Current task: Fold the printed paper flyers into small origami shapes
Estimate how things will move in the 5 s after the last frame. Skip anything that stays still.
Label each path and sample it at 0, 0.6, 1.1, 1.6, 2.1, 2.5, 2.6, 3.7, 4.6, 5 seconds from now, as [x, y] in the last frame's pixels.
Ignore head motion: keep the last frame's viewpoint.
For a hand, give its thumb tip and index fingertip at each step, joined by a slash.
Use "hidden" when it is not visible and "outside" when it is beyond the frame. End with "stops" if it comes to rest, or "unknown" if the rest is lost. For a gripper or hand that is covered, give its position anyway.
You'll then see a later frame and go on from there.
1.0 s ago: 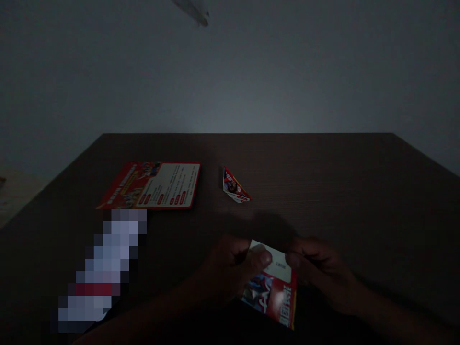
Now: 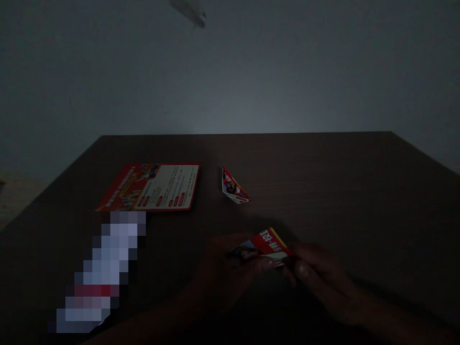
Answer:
red and white partly folded paper flyer: [264, 249] [262, 289] [270, 303] [267, 289] [269, 295] [269, 289] [268, 289] [266, 254] [264, 260] [264, 262]
left hand: [271, 262]/[274, 255] [278, 277]/[269, 291] [277, 274]/[274, 288] [266, 254]/[264, 275] [263, 252]/[262, 281] [266, 255]/[257, 286] [261, 251]/[250, 287] [262, 251]/[246, 225] [273, 291]/[274, 258] [272, 300]/[269, 258]
right hand: [295, 266]/[289, 282] [279, 291]/[298, 309] [282, 286]/[301, 310] [282, 272]/[295, 302] [284, 273]/[298, 301] [281, 267]/[293, 296] [281, 266]/[294, 296] [289, 248]/[293, 281] [281, 249]/[268, 242] [282, 251]/[268, 244]

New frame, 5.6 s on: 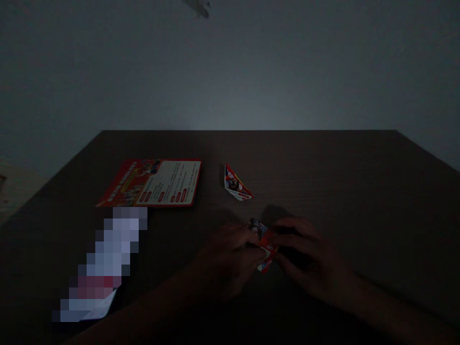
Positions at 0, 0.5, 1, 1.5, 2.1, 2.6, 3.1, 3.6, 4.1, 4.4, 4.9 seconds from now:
left hand: [262, 260]/[270, 256] [248, 253]/[248, 258] [243, 251]/[241, 254] [247, 245]/[244, 249] [249, 244]/[244, 248] [249, 244]/[243, 247] [258, 250]/[249, 242] [256, 247]/[249, 245] stops
right hand: [280, 254]/[268, 241] [279, 257]/[269, 256] [279, 256]/[270, 255] [281, 246]/[278, 249] [280, 244]/[280, 247] [279, 244]/[279, 246] [278, 243]/[279, 245] [278, 244]/[278, 242] [276, 246]/[273, 235] [276, 246]/[274, 237] [275, 248]/[276, 248]

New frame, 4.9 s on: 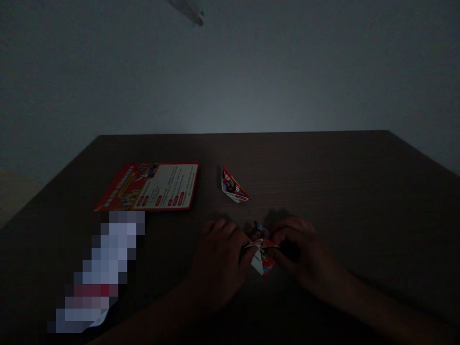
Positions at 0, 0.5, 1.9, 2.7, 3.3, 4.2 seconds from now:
red and white partly folded paper flyer: [261, 249] [260, 250] [271, 259] [280, 271] stops
left hand: [254, 246]/[248, 247] [254, 247]/[247, 248] [261, 251]/[264, 255] [267, 259]/[248, 275] [267, 260]/[247, 275] [267, 257]/[253, 259]
right hand: [273, 249]/[273, 248] [272, 247]/[272, 240] [284, 253]/[277, 260] [284, 260]/[291, 276] [284, 259]/[302, 278] [285, 257]/[306, 278]

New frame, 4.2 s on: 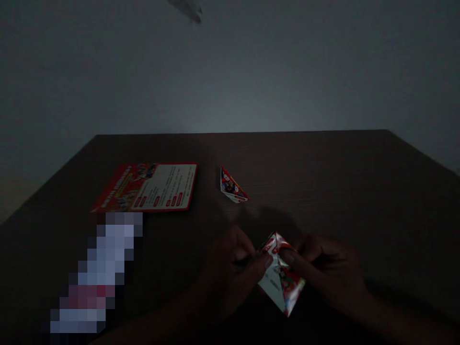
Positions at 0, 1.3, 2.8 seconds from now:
left hand: [267, 258]/[252, 259] [271, 266]/[261, 281] [274, 264]/[269, 276]
right hand: [285, 257]/[306, 278] [277, 273]/[283, 282] [277, 273]/[283, 280]

